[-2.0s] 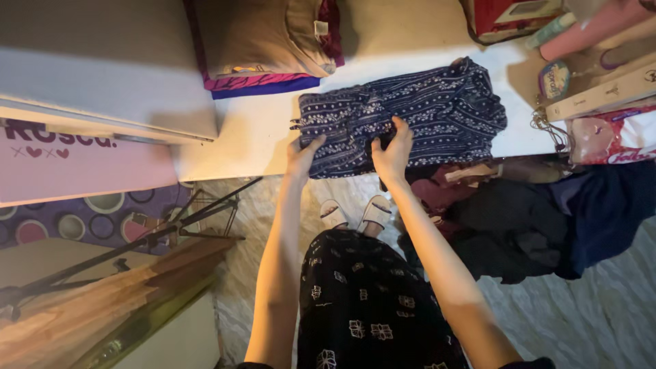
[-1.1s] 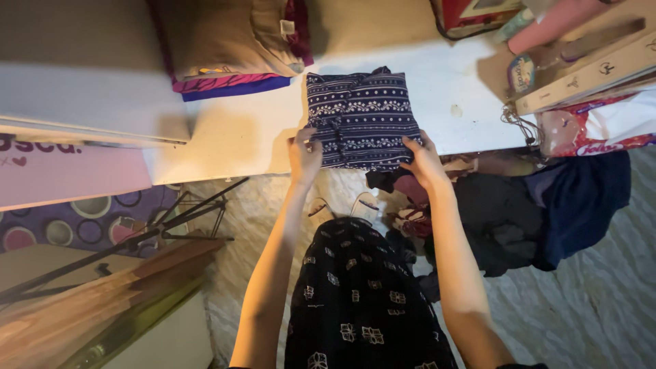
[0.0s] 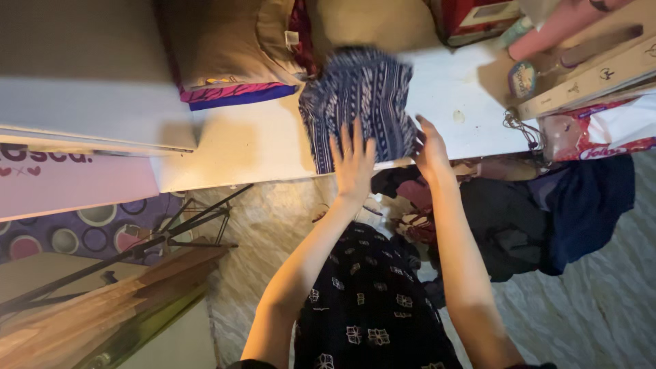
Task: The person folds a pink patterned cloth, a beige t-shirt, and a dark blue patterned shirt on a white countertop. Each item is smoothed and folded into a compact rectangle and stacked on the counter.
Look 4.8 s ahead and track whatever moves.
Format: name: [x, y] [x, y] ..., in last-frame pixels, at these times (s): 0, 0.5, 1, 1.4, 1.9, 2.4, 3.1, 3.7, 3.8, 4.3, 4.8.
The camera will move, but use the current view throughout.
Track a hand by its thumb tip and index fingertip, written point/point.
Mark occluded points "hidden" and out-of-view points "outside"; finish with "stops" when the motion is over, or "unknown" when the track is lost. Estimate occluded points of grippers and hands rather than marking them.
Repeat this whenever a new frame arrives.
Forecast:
dark blue patterned shirt: [357, 109] [362, 111] [357, 106] [335, 97] [329, 94] [328, 85] [338, 24] [311, 30] stops
beige t-shirt: [234, 39] [234, 39] [234, 39] [234, 39] [234, 39] [234, 39] [234, 39] [234, 39] [234, 39] outside outside
left hand: [368, 150]/[367, 139] [332, 147]/[327, 147] [323, 89]/[310, 81] [292, 90]/[284, 84] [341, 108]/[329, 78] [302, 111]/[277, 106] [330, 72]/[315, 51] [328, 78]/[322, 57] [288, 67]/[282, 41] [265, 34]/[264, 13] [267, 37]/[265, 32]
right hand: [421, 120]/[408, 113] [401, 130]/[404, 132] [396, 104]/[400, 79] [390, 97]/[384, 71] [344, 112]/[333, 86] [378, 77]/[393, 70] [382, 64]/[397, 35] [353, 77]/[354, 49] [344, 65]/[345, 42] [290, 55]/[284, 50] outside

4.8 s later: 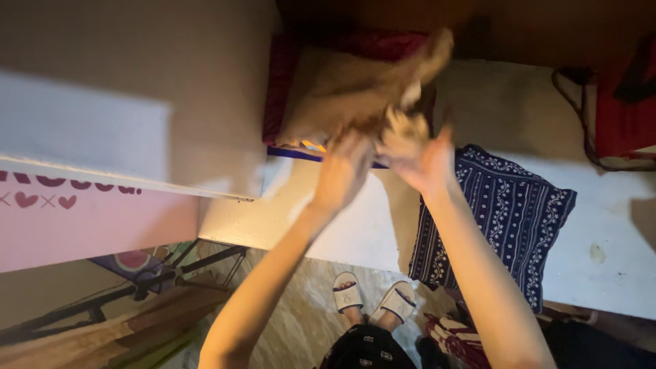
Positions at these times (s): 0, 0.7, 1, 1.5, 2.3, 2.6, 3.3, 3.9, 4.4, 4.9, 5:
dark blue patterned shirt: [490, 225] [490, 225] [490, 225] [490, 225] [490, 225] [490, 225] [471, 184] [424, 180] [417, 214] [500, 245] [488, 251]
beige t-shirt: [354, 94] [449, 171] [465, 205] [495, 186] [455, 226] [463, 224] [463, 226] [445, 221] [450, 230] [445, 182] [444, 183]
left hand: [369, 154]/[370, 150] [371, 159]/[385, 160] [399, 196]/[413, 187] [397, 165]/[427, 170] [415, 214]/[389, 177] [462, 231]/[454, 196] [443, 200]/[428, 167] [421, 210]/[389, 200] [415, 223]/[406, 205] [398, 218]/[391, 202] [385, 209]/[378, 192]
right hand: [434, 108]/[386, 115] [590, 174]/[531, 162] [578, 244]/[532, 222] [546, 207]/[570, 178] [499, 239]/[518, 214] [458, 234]/[463, 206] [511, 219]/[513, 225] [487, 217]/[487, 225] [494, 234]/[477, 231] [489, 234]/[478, 212] [532, 254]/[509, 224]

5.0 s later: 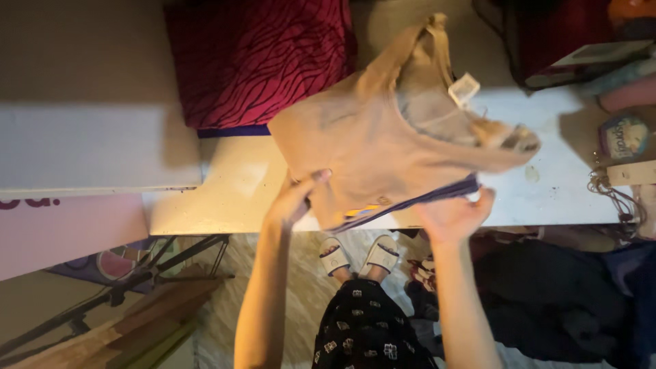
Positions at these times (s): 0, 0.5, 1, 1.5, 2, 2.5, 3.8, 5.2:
dark blue patterned shirt: [415, 200] [370, 171] [361, 181] [275, 115] [274, 122] stops
beige t-shirt: [381, 133] [367, 171] [366, 174] [275, 44] [270, 41] [258, 49] stops
black garment: [543, 297] [543, 297] [543, 297] [543, 297] [543, 297] [543, 297] [543, 297] [624, 363]
left hand: [325, 175]/[321, 157] [325, 184]/[308, 168] [291, 190]/[305, 182] [188, 69]/[215, 72] [217, 80]/[186, 50] [241, 65]/[220, 30] [367, 200]/[377, 174] outside
right hand: [474, 190]/[449, 163] [416, 172]/[442, 169] [422, 175]/[410, 170] [327, 49]/[322, 53] [327, 25]/outside [275, 84]/[273, 40] [402, 243]/[413, 218] [554, 329]/[572, 321]

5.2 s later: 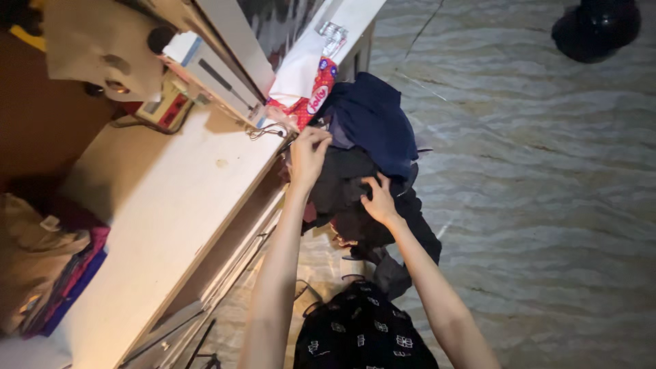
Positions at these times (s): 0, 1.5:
black garment: [346, 187] [358, 203]
left hand: [327, 142]/[326, 138] [351, 166]/[345, 143]
right hand: [362, 195]/[364, 180] [357, 150]/[356, 129]

